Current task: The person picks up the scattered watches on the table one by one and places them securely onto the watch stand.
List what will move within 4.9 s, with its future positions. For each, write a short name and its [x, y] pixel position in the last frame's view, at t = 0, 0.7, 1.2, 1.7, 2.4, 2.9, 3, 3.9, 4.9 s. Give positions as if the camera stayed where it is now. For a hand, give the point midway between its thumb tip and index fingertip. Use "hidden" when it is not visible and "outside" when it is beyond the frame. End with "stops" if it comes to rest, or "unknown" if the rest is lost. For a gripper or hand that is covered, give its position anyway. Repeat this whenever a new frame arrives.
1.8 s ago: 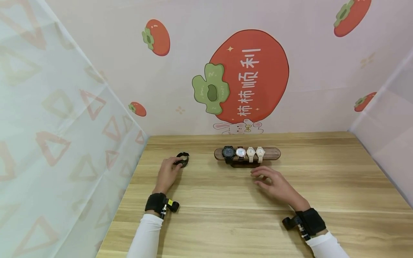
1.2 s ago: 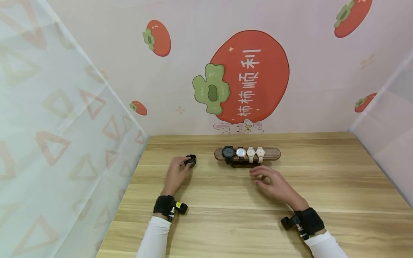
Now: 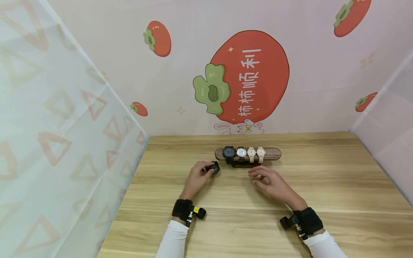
black watch with smooth dark face: [214, 168] [225, 171] [233, 173] [240, 175] [242, 175] stops
left hand: [212, 167] [224, 170] [232, 171] [238, 173] stops
right hand: [249, 180] [247, 179] [243, 177] stops

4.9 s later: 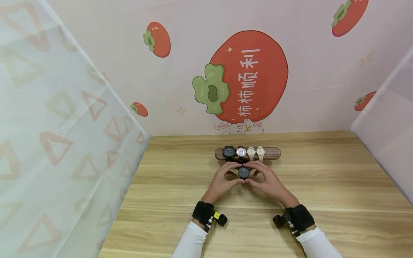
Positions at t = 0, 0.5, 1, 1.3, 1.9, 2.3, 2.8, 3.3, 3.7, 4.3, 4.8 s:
black watch with smooth dark face: [244, 173] [244, 173] [245, 172] [245, 172] [251, 170] [256, 169] [263, 166] [271, 164] [276, 162] [283, 160] [285, 155]
left hand: [240, 174] [234, 168] [221, 158] [218, 155] stops
right hand: [243, 174] [243, 174] [244, 173] [245, 173] [250, 171] [255, 169] [262, 166] [271, 164] [275, 162] [283, 160] [285, 156]

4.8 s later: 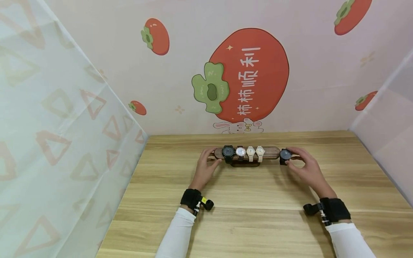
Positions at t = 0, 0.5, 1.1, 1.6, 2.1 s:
black watch with smooth dark face: [285, 156] [281, 153] [276, 152] [272, 152] [271, 152]
right hand: [285, 156] [281, 154] [275, 153] [271, 152] [269, 153]

